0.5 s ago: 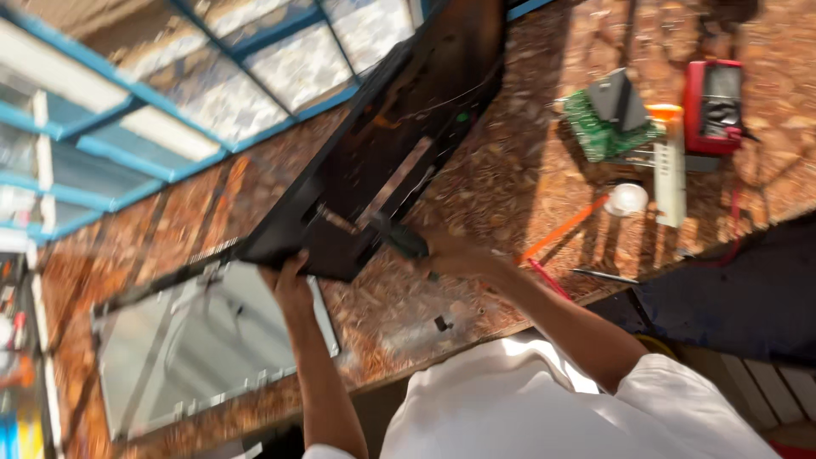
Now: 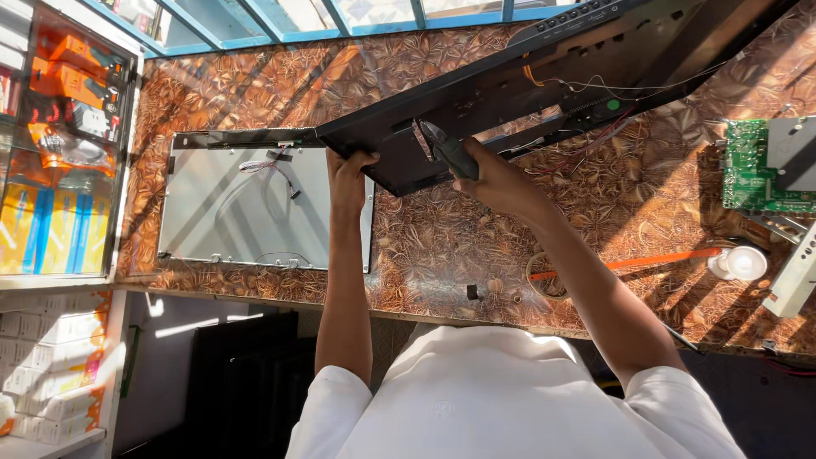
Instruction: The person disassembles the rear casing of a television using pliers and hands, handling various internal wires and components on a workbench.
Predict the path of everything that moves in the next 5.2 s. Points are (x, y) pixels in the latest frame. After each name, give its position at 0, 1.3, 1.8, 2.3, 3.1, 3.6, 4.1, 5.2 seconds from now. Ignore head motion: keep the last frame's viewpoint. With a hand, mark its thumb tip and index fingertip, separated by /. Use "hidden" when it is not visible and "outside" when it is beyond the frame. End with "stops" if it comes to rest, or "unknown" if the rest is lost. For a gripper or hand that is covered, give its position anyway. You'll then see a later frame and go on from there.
black plastic TV rear casing: (542, 87) (545, 69) (546, 70) (547, 67) (550, 73) (543, 78) (540, 79) (537, 87)
dark green-handled pliers: (449, 152) (441, 153) (443, 154) (447, 155) (463, 153) (461, 164) (448, 156) (451, 157)
left hand: (369, 162)/(364, 135) (374, 157)/(375, 141) (377, 155)/(379, 139) (378, 157)/(380, 140) (379, 159)/(381, 144) (378, 159)/(379, 143) stops
right hand: (455, 181)/(448, 151) (431, 171)/(426, 162) (429, 167)/(433, 181) (435, 165)/(443, 184) (449, 164)/(449, 172) (446, 176)/(446, 193) (438, 173)/(428, 155) (444, 173)/(436, 151)

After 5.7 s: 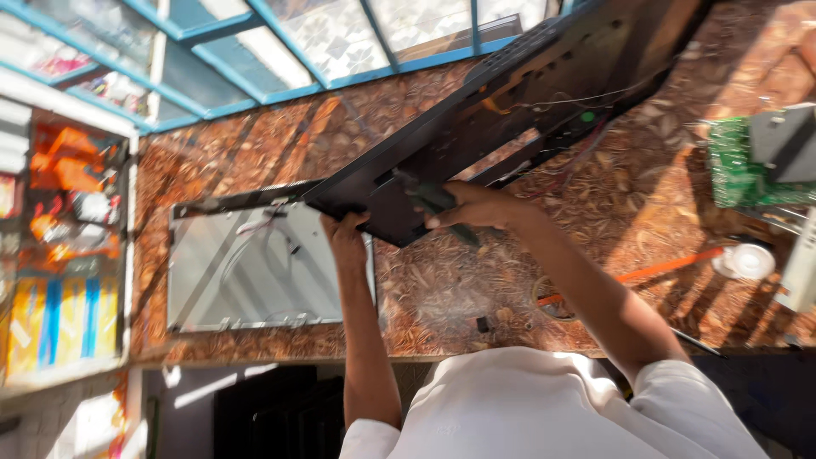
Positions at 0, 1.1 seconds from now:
black plastic TV rear casing: (510, 117) (555, 217)
dark green-handled pliers: (433, 201) (705, 264)
left hand: (358, 218)/(343, 203) (405, 318)/(441, 294)
right hand: (424, 226)/(423, 222) (685, 265)/(678, 235)

